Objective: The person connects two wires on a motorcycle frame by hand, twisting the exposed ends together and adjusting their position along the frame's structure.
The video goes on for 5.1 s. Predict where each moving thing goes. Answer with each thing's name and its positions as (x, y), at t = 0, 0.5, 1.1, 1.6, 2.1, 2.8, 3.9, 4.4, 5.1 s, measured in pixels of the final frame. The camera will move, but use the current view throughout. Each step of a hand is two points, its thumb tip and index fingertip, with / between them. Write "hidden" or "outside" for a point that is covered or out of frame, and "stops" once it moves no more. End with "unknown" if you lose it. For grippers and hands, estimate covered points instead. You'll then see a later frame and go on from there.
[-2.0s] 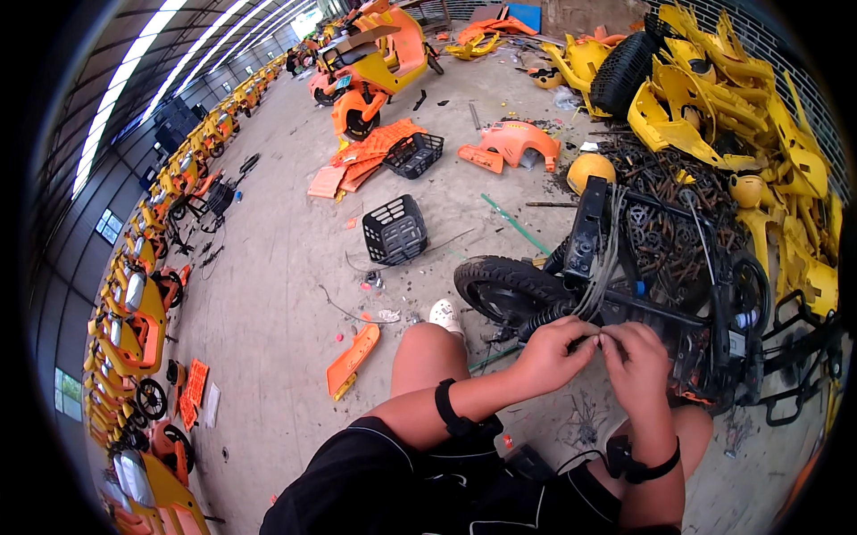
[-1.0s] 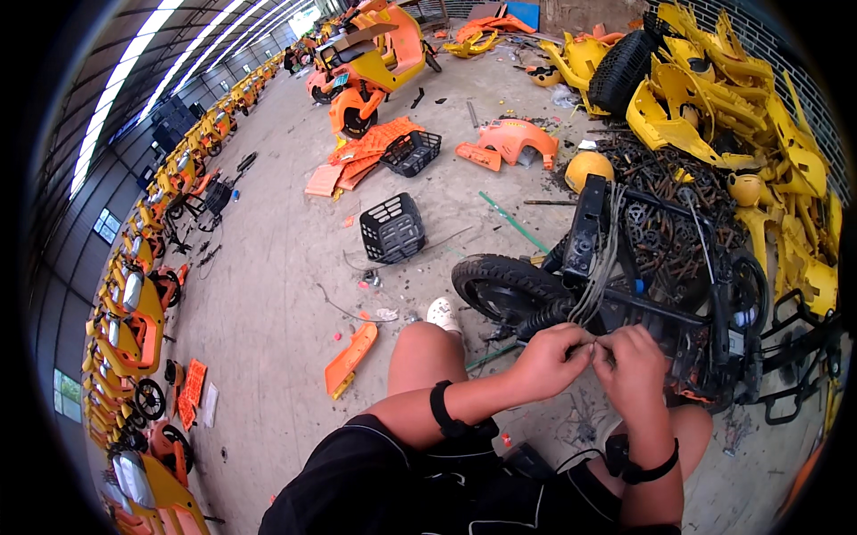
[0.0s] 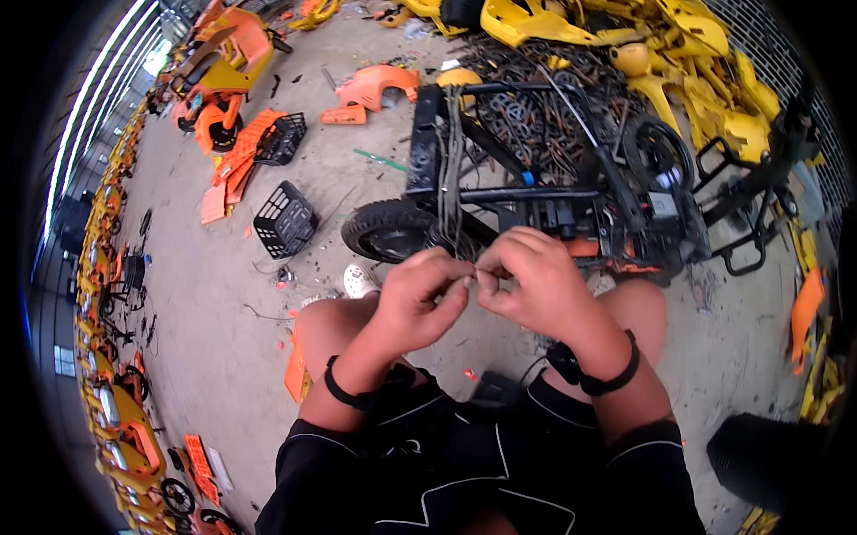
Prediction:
left hand: (464, 285)/(471, 275) (464, 277)/(472, 271) (464, 298)/(467, 281) (489, 307)/(491, 291) (462, 283)/(463, 270) (460, 279)/(459, 268) (458, 279)/(457, 265) (458, 276)/(455, 264) (463, 266)/(472, 269)
right hand: (483, 281)/(492, 270) (493, 274)/(487, 261) (490, 290)/(488, 280) (509, 296)/(517, 293) (483, 267)/(497, 259) (470, 270)/(467, 260) (469, 271)/(468, 260) (464, 271)/(461, 258) (466, 264)/(472, 257)

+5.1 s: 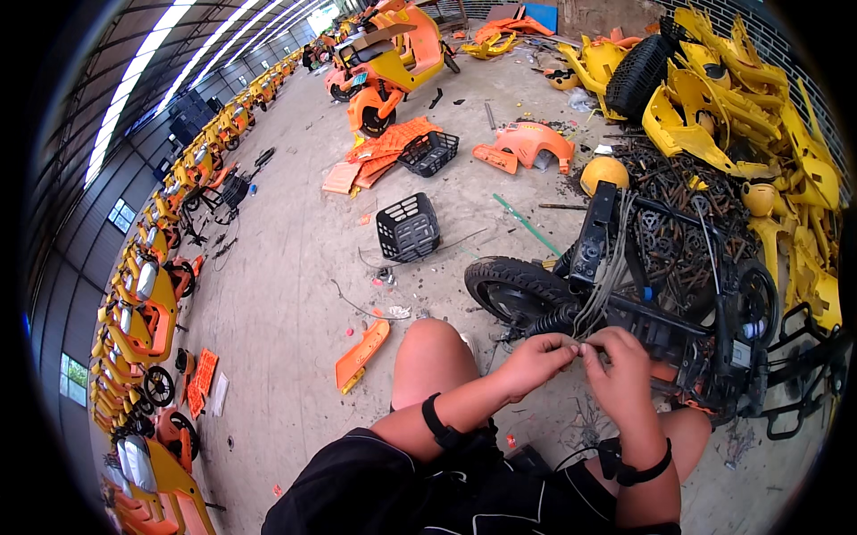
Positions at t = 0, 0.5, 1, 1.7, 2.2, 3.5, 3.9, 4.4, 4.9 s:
left hand: (575, 348)/(580, 353) (580, 348)/(590, 357) (582, 356)/(592, 367) (582, 359)/(596, 364) (581, 357)/(590, 367) (581, 352)/(588, 354) (576, 358)/(580, 353) (576, 359)/(582, 349) (572, 359)/(575, 352)
right hand: (585, 349)/(592, 345) (606, 346)/(608, 340) (593, 360)/(588, 347) (598, 347)/(590, 336) (598, 347)/(590, 334) (601, 352)/(604, 336) (589, 359)/(590, 348) (586, 358)/(589, 346) (583, 355)/(586, 343)

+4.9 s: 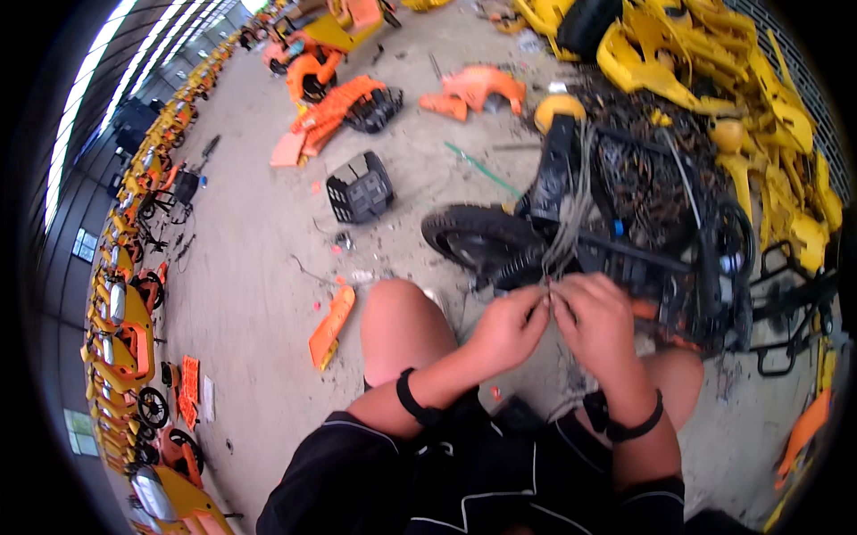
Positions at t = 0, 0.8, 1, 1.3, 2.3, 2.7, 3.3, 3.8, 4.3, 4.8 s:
thin red wire: (549, 289) (542, 289) (541, 288) (540, 289) (547, 302) (552, 294) (550, 284) (543, 279) (544, 297) (546, 315)
left hand: (545, 306)/(546, 298) (536, 304)/(540, 297) (537, 304)/(541, 296) (536, 311)/(540, 302) (535, 332)/(545, 317) (540, 313)/(557, 306) (544, 307)/(552, 294) (539, 314)/(545, 290) (538, 329)/(544, 307) (533, 341)/(545, 314)
right hand: (556, 301)/(557, 288) (549, 302)/(551, 290) (547, 304)/(549, 290) (545, 310)/(550, 298) (552, 323)/(561, 319) (561, 311)/(570, 303) (556, 310)/(560, 291) (555, 310)/(557, 297) (555, 319)/(562, 316) (554, 331)/(560, 326)

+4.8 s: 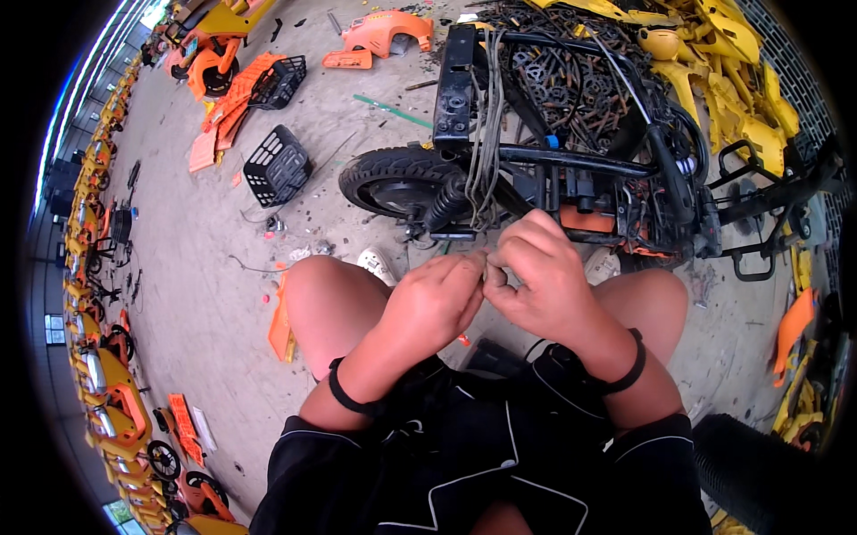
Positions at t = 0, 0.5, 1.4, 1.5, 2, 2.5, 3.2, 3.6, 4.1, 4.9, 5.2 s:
thin red wire: (483, 254) (484, 255) (479, 224) (486, 220) (496, 218) (506, 215) (539, 222) (524, 205) (520, 258) (533, 227) (539, 224)
left hand: (476, 286)/(483, 252) (474, 284)/(482, 251) (459, 248)/(487, 256) (465, 250)/(492, 252) (477, 259)/(470, 226) (470, 245)/(469, 226) (475, 247)/(474, 231) (480, 261)/(480, 251) (460, 267)/(473, 273) (463, 271)/(465, 257) (462, 265)/(463, 254)
right hand: (498, 270)/(502, 264) (496, 265)/(507, 262) (489, 222)/(461, 224) (499, 215)/(478, 218) (500, 218)/(496, 216) (504, 220)/(502, 223) (505, 237)/(516, 241) (526, 222)/(508, 193) (575, 231)/(552, 224) (569, 202)/(542, 176) (549, 218)/(534, 175)

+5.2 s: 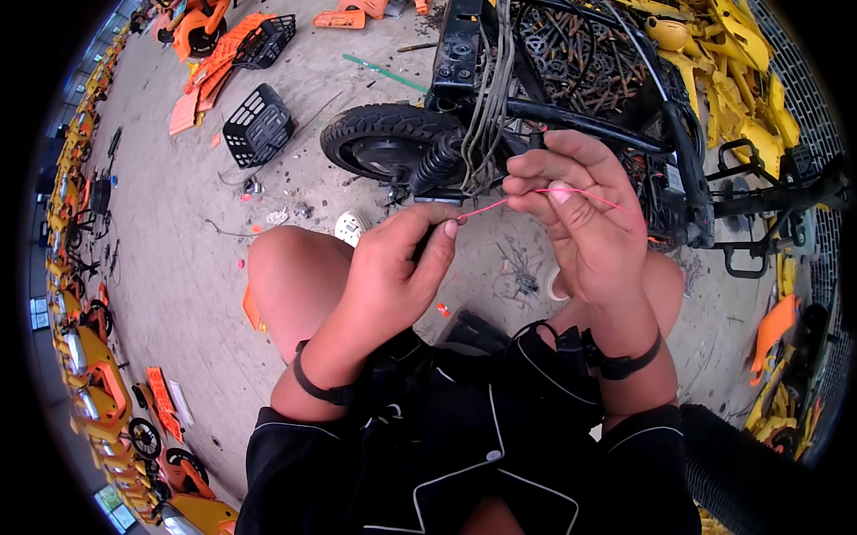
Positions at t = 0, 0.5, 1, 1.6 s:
left hand: (454, 230)/(456, 218) (457, 238)/(458, 219) (472, 242)/(471, 221) (465, 227)/(467, 210)
right hand: (560, 183)/(546, 135) (559, 186)/(547, 157) (558, 188)/(552, 158) (563, 185)/(556, 151)

